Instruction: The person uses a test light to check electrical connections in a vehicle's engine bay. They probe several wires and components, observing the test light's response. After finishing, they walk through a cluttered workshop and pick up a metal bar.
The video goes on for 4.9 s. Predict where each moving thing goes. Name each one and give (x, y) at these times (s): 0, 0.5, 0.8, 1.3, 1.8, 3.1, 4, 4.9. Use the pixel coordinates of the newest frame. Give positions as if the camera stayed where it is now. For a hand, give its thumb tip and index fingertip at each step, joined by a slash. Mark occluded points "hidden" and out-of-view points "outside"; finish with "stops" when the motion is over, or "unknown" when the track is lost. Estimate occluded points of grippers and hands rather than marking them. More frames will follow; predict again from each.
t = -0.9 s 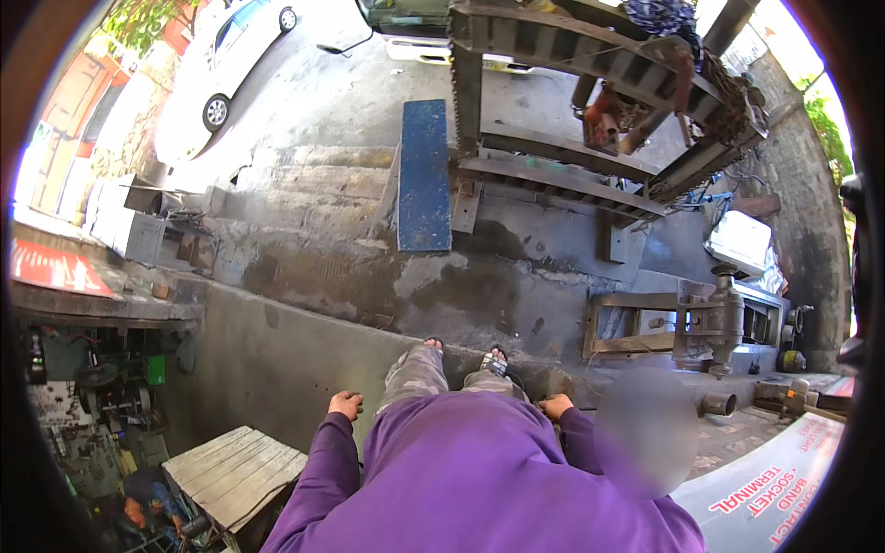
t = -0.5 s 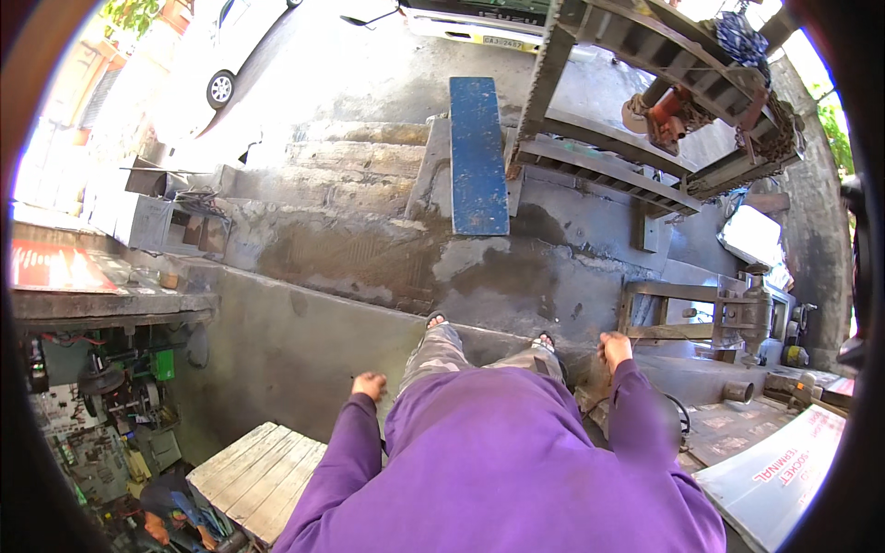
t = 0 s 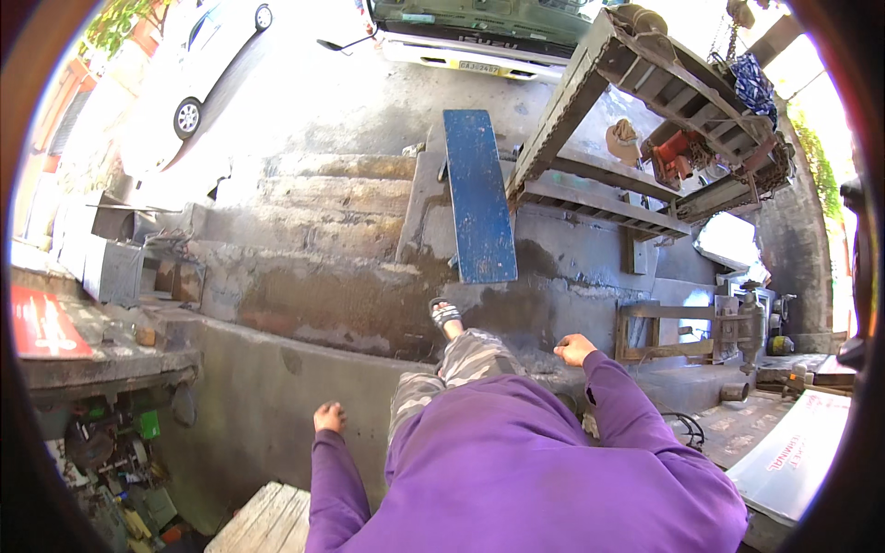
left hand: (337, 403)/(337, 401) (346, 377)/(346, 377) (305, 291)/(303, 285) (423, 120)/(425, 121) (450, 103)/(452, 105) (546, 70)/(546, 75) (616, 74)/(608, 74) (603, 91)/(595, 87)
right hand: (555, 349)/(558, 349) (476, 215)/(482, 213) (516, 113)/(523, 106) (579, 67)/(585, 62) (506, 157)/(517, 157) (571, 49)/(580, 43) (597, 45)/(637, 57) (601, 57)/(640, 57)

